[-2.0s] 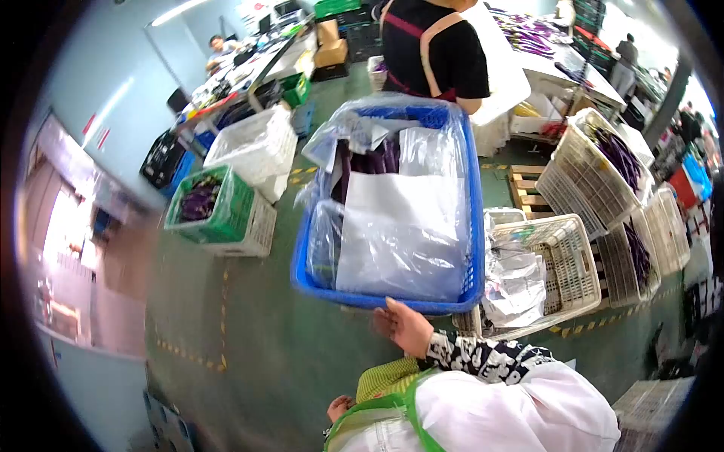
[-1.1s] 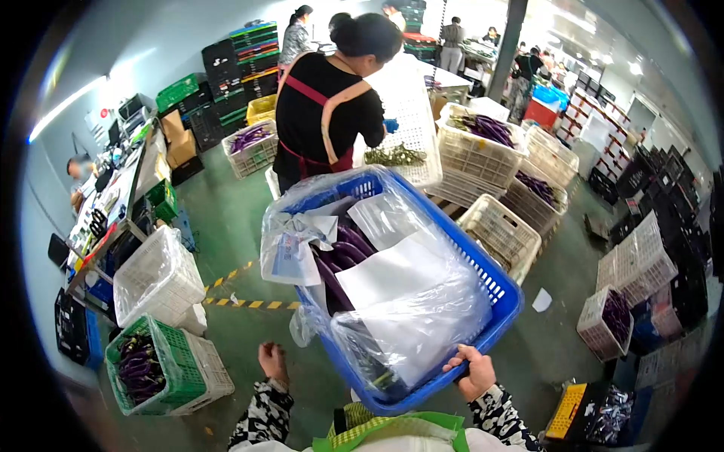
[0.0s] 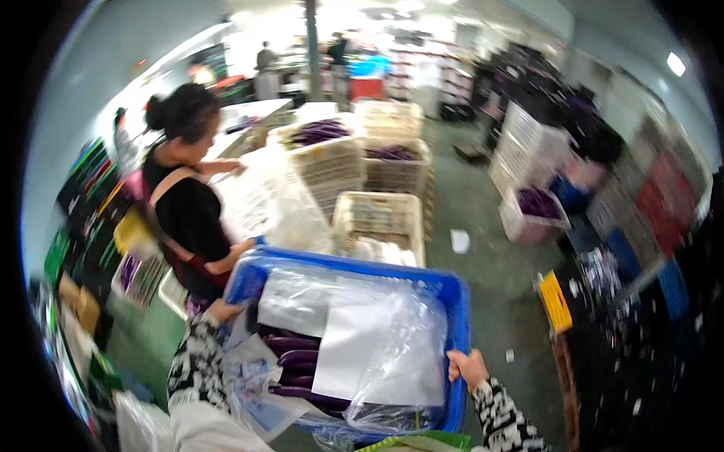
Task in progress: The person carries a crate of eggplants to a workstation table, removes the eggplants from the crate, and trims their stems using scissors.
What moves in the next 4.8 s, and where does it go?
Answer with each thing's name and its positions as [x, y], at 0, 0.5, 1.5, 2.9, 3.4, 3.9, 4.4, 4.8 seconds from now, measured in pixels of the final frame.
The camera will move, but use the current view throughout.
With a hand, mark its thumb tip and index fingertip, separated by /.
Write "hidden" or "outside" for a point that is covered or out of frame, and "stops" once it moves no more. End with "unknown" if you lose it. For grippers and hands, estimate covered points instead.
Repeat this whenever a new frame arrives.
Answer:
blue plastic crate: [348, 345] [395, 348] [490, 197] [456, 105] [440, 95] [427, 88] [409, 84] [385, 89]
white paper sheet: [379, 348] [427, 352] [516, 186] [468, 100] [449, 88] [433, 79] [413, 75] [388, 79]
flat newspaper sheet: [294, 301] [337, 332] [481, 168] [451, 88] [437, 79] [423, 73] [408, 69] [388, 73]
crumpled printed newspaper: [260, 384] [315, 410] [502, 221] [464, 103] [453, 93] [438, 84] [427, 81] [409, 86]
clear plastic liner: [339, 353] [399, 352] [495, 194] [460, 101] [443, 90] [430, 83] [413, 78] [390, 81]
left hand: [243, 308]/[241, 307] [250, 367]/[237, 364] [413, 222]/[406, 230] [432, 107]/[430, 108] [426, 97]/[424, 99] [413, 90]/[412, 92] [408, 84]/[408, 85] [395, 88]/[394, 89]
right hand: [450, 353]/[454, 359] [486, 335]/[486, 334] [539, 192]/[539, 192] [480, 102]/[480, 103] [458, 87]/[457, 88] [441, 80]/[440, 80] [417, 74]/[416, 75] [389, 76]/[389, 76]

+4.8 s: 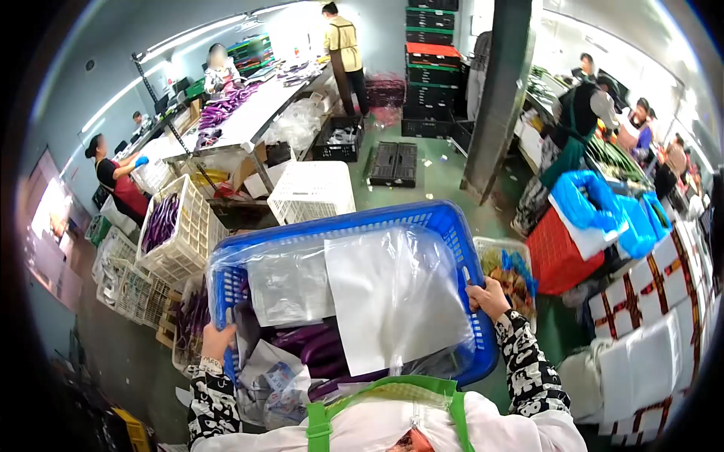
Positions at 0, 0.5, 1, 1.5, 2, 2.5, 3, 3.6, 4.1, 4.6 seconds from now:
blue plastic crate: [353, 305] [348, 251] [340, 213] [312, 176] [287, 187] stops
white paper sheet: [396, 299] [385, 220] [374, 174] [339, 149] [303, 175] [307, 163] [321, 110] [317, 123] [310, 123] [272, 116]
flat newspaper sheet: [291, 287] [304, 207] [311, 157] [288, 123] [275, 109] [286, 99] [286, 99] [278, 143] [286, 133] [294, 159]
crumpled printed newspaper: [275, 382] [287, 322] [294, 271] [252, 203] [223, 179] stops
clear plastic liner: [345, 311] [342, 259] [334, 220] [307, 183] [282, 201] [284, 196] [283, 172] [284, 190] stops
left hand: [232, 327]/[231, 324] [253, 263]/[251, 267] [263, 209]/[261, 214] [241, 147]/[238, 152] [284, 159]/[274, 154] [293, 155]/[274, 146] [335, 121]/[332, 119] [350, 142]/[337, 150] [349, 152]/[350, 155] [342, 135]/[340, 139]
right hand: [464, 291]/[466, 292] [440, 202]/[441, 202] [418, 161]/[420, 162] [381, 143]/[383, 146] [328, 171]/[330, 175] [360, 146]/[364, 152] [331, 113]/[327, 114] [300, 148]/[277, 161] [295, 116]/[295, 115] [289, 112]/[284, 120]

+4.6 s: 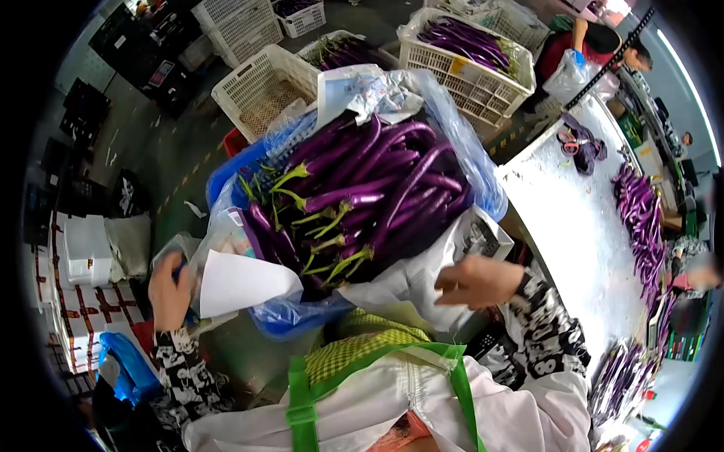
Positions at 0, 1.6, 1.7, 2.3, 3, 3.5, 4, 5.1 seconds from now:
flat newspaper sheet: [430, 271] [430, 271] [430, 271] [430, 271] [433, 255] [436, 272] [445, 253] [445, 253]
crumpled printed newspaper: [368, 95] [292, 100] [292, 94] [156, 83] [274, 108] stops
left hand: [188, 273]/[182, 260] [220, 75]/[231, 65] [243, 76]/[256, 66] [144, 87]/[126, 92] [393, 256]/[372, 204] [412, 282]/[412, 272] [430, 246]/[429, 232] [381, 201]/[386, 209]
right hand: [442, 301]/[439, 277] [325, 84]/[322, 40] [325, 134]/[330, 63] [387, 93]/[390, 69] [367, 125]/[363, 113] [478, 240]/[462, 228] [502, 252]/[482, 228] [320, 136]/[327, 130]

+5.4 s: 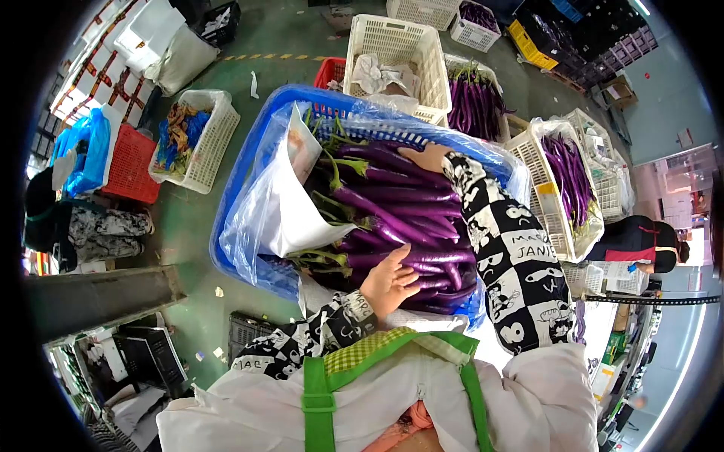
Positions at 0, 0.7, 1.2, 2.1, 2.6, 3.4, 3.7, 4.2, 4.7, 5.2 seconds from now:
bunch of long purple eggplants: [396, 215] [405, 220] [409, 221] hidden hidden hidden hidden [557, 326] [572, 355] [587, 378]
left hand: [405, 246]/[404, 265] [397, 246]/[400, 256] [390, 234]/[392, 249] [434, 230]/[415, 227] [439, 233]/[417, 227] [445, 239]/[420, 227] [450, 251]/[427, 226] unknown
right hand: [398, 150]/[426, 144] [407, 150]/[408, 129] [406, 172]/[392, 132] [482, 184]/[493, 155] [475, 187]/[487, 161] [477, 194]/[489, 172] [494, 198]/[508, 173] [530, 367]/[574, 312] [543, 409]/[616, 365] [564, 436]/[604, 425]

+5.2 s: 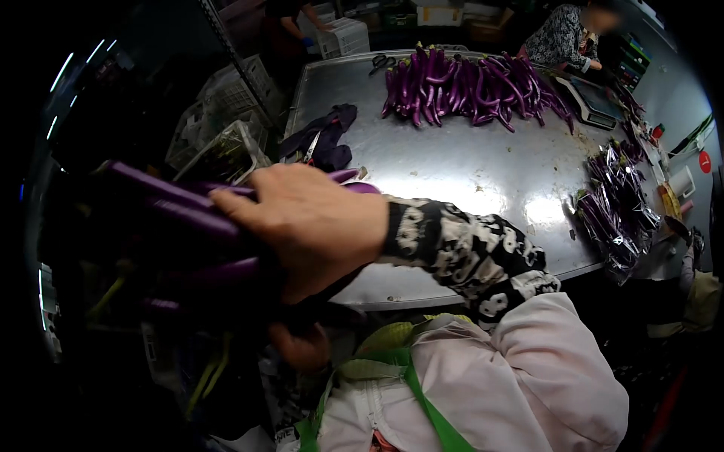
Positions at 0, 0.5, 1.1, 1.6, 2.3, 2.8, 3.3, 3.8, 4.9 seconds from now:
bunch of long purple eggplants: [226, 243] [436, 199] [436, 200] [439, 187] [439, 183] [444, 161] stops
bunch of long purple eggplants: hidden hidden hidden hidden hidden [235, 348] [235, 348] [232, 342] [219, 332]
left hand: [281, 320]/[268, 296] [447, 232]/[440, 221] [428, 235]/[440, 246] [434, 204]/[442, 209] [406, 261]/[411, 269] [227, 367]/[205, 367] [190, 397]/[181, 391] [208, 343]/[187, 329] [221, 352]/[210, 334]
right hand: [278, 276]/[224, 188] [466, 187]/[446, 158] [472, 200]/[470, 170] [483, 157]/[480, 149] [476, 210]/[475, 186] [292, 294]/[273, 281] [215, 320]/[235, 313] [239, 324]/[223, 306] [215, 348]/[219, 314]

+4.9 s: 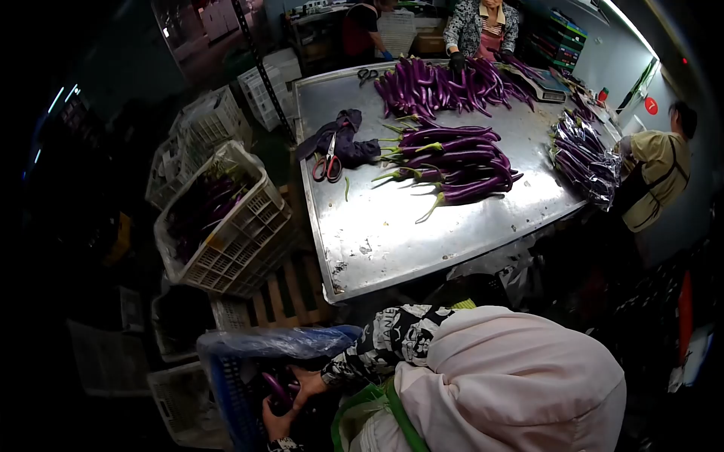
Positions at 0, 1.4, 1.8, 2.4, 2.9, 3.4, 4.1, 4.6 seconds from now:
bunch of long purple eggplants: [283, 388] hidden [86, 232] [432, 213] [468, 200] [466, 185] [468, 173] [467, 181]
left hand: [300, 407]/[275, 394] outside/[204, 449] unknown

